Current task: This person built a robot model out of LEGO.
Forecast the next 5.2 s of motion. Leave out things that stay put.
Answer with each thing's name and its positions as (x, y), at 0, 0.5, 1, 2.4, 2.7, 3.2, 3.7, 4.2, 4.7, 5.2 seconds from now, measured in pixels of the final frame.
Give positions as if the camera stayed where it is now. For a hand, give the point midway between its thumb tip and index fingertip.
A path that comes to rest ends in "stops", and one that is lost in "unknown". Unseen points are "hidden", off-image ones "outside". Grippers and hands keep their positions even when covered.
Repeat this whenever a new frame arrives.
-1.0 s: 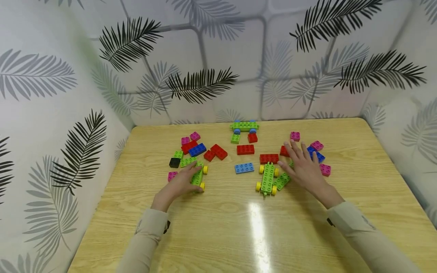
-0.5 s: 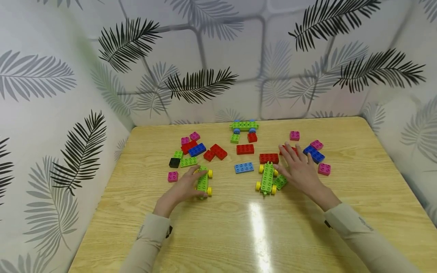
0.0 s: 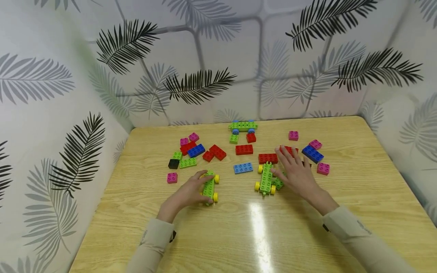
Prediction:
green LEGO car base with yellow wheels: (209, 188) (214, 191) (218, 193) (236, 196) (237, 197) (237, 198) stops
left hand: (216, 184) (220, 187) (224, 189) (240, 189) (240, 189) (240, 190) (239, 189) (240, 189) (239, 191) (237, 193)
right hand: (271, 158) (268, 161) (265, 165) (242, 187) (240, 190) (239, 193) stops

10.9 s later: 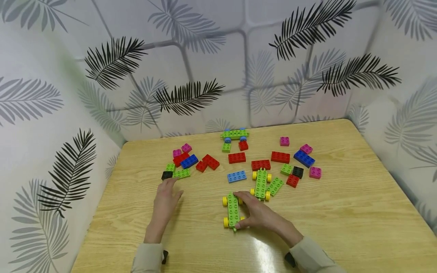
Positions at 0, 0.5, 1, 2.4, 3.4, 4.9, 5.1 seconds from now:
left hand: (185, 181) (177, 182) (176, 183) (174, 184) (176, 184) (182, 185) (183, 186)

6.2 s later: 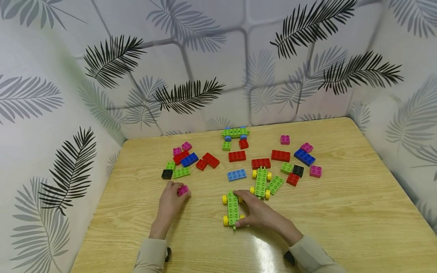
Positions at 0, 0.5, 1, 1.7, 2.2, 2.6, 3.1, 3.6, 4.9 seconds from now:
small pink square LEGO brick: (183, 190) (186, 191) (189, 192) (194, 192) (196, 193) (200, 193) (206, 193) (216, 196) (231, 200)
left hand: (191, 185) (195, 187) (197, 187) (201, 188) (203, 188) (206, 187) (212, 188) (221, 191) (236, 194)

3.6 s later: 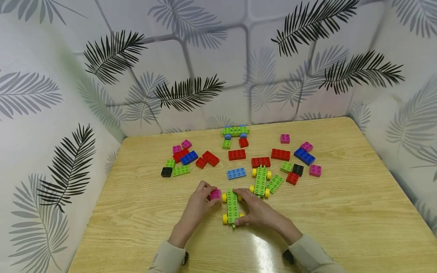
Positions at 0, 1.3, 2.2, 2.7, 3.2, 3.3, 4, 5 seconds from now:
small pink square LEGO brick: (215, 195) (230, 198) stops
left hand: (221, 190) (235, 193) stops

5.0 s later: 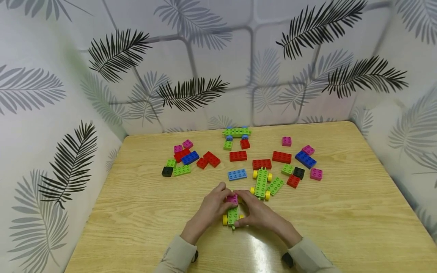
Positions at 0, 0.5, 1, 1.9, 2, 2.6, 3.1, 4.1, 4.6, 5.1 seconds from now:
left hand: (236, 195) (236, 196) (236, 195) (235, 194) (235, 194) (231, 195) (229, 195) (228, 195) (226, 195) (224, 194)

